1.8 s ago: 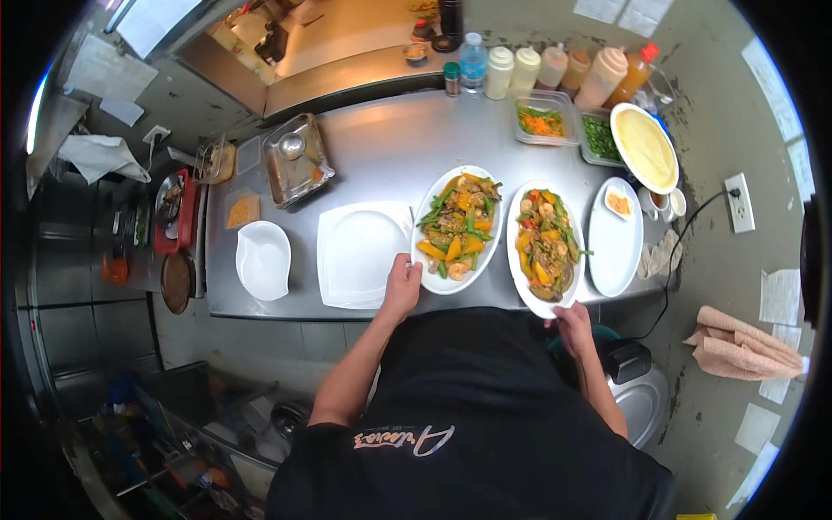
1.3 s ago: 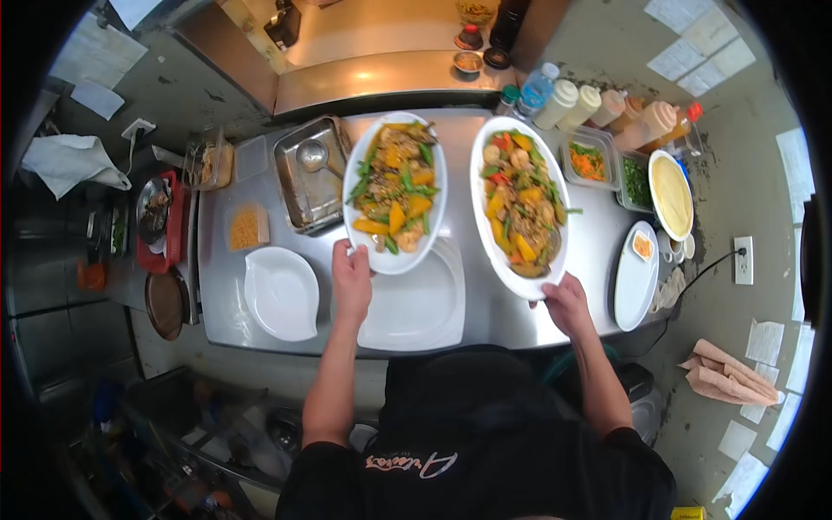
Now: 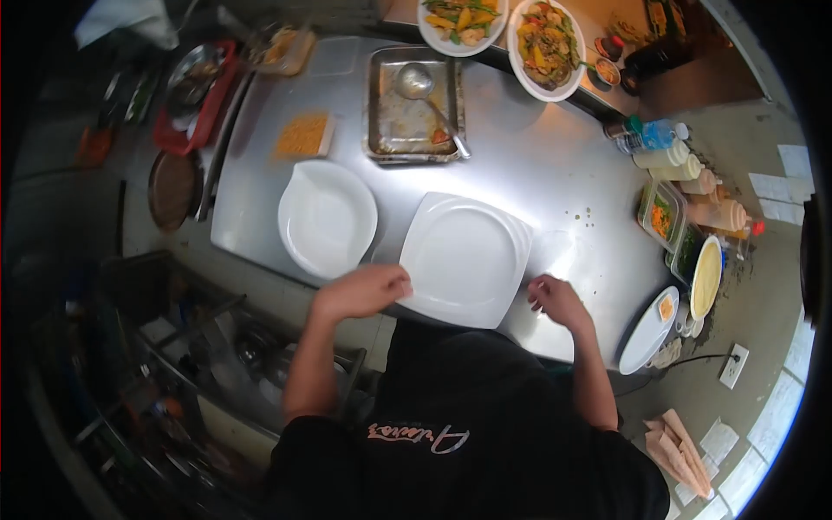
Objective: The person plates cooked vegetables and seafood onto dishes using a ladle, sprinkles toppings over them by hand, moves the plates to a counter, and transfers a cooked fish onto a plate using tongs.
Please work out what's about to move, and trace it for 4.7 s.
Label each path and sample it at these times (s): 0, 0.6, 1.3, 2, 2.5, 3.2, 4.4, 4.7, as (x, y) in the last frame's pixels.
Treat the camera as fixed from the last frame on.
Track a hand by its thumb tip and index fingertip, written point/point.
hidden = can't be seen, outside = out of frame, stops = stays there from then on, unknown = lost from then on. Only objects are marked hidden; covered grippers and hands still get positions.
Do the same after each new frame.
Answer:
peach cloth towel: (677, 451) (677, 451) (677, 451) (677, 451) (677, 451) (683, 475) (610, 372) (621, 405)
left hand: (409, 284)/(403, 281) (370, 369)/(374, 372) (295, 325)/(299, 316) (336, 296)/(338, 293) (350, 332)/(346, 322) (577, 426)/(577, 411) (615, 375)/(610, 370) (629, 412)/(637, 405)
right hand: (533, 287)/(533, 291) (468, 359)/(470, 350) (342, 325)/(356, 317) (444, 400)/(454, 401) (652, 455)/(646, 451) outside/(684, 516) (657, 373)/(654, 365) (678, 440)/(691, 423)

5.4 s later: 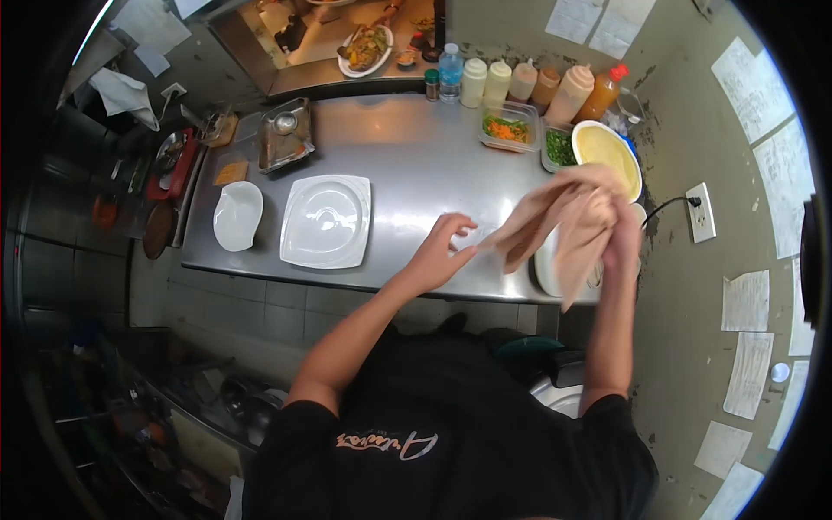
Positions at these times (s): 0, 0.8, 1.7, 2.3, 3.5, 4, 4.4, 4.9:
peach cloth towel: (567, 221) (619, 126) stops
round metal plate: (170, 152) (170, 152) (170, 152) (170, 152) (170, 166) (302, 191) (434, 216) (457, 223)
grilled whole fish: (172, 153) (172, 153) (172, 153) (172, 153) (172, 169) (298, 203) (429, 225) (454, 233)
left hand: (474, 254)/(473, 226) (236, 288)/(222, 264) (187, 287)/(191, 285) (150, 177)/(155, 180) (152, 173)/(156, 173) (268, 168)/(273, 170) (406, 179)/(411, 175) (495, 225)/(501, 219)
right hand: (613, 193)/(599, 181) (241, 270)/(229, 292) (154, 246)/(162, 248) (150, 198)/(156, 200) (223, 274)/(228, 278) (322, 353)/(326, 352) (347, 363)/(353, 361) (431, 415)/(435, 415)

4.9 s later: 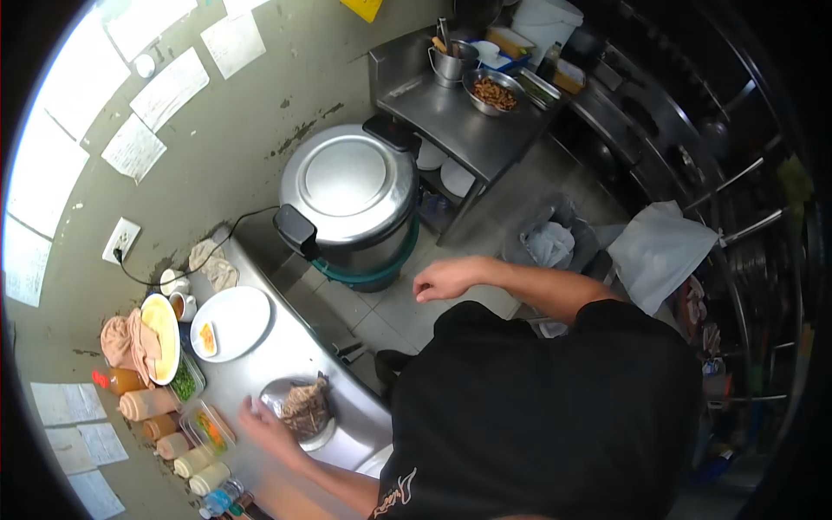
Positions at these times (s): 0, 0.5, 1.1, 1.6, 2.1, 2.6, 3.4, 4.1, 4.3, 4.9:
grilled whole fish: (303, 409) (303, 409) (303, 409) (303, 409) (303, 409) (303, 409) (303, 409) (315, 414) (313, 411) (255, 346)
metal tongs: (443, 36) (443, 36) (461, 15) (439, 55) (340, 206) (281, 338) (274, 374) (295, 386) (296, 381) (254, 311)
left hand: (257, 402)/(252, 400) (335, 245)/(336, 241) (361, 153)/(362, 155) (434, 86)/(427, 91) (345, 204)/(350, 195) (292, 418)/(287, 405) (271, 415)/(275, 409) (276, 433)/(275, 416) (264, 439)/(262, 431) (215, 367)/(200, 366)
right hand: (419, 301)/(420, 293) (452, 45)/(456, 46) outside (490, 31)/(485, 25) (398, 185)/(358, 179) (300, 328)/(288, 322) (259, 362)/(253, 355) (278, 373)/(278, 372) (282, 366)/(282, 366) (246, 291)/(248, 291)

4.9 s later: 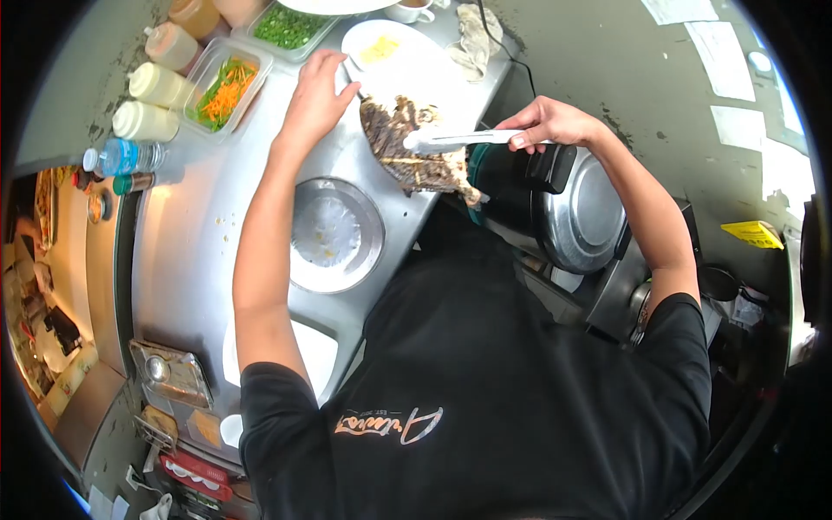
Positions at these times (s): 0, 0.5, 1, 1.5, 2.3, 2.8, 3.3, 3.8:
grilled whole fish: (415, 147) (424, 99) (419, 91) stops
metal tongs: (468, 139) (481, 95) (520, 86) (331, 161) (340, 158) stops
long metal spatula with wooden handle: (683, 256) (683, 256) (683, 256) (683, 256) (682, 257) (710, 286) (571, 233) (487, 159)
left hand: (353, 83)/(344, 56) (374, 57)/(358, 28) (376, 58)/(356, 27) (258, 166)/(241, 149) (584, 226)/(592, 218) (598, 250)/(604, 244) (566, 228)/(563, 227) (480, 154)/(483, 166)
right hand: (516, 145)/(500, 134) (509, 99)/(500, 101) (543, 87)/(540, 88) (354, 197)/(363, 176) (679, 260)/(686, 263) (723, 321)/(723, 311) (600, 277)/(590, 254) (513, 182)/(507, 189)

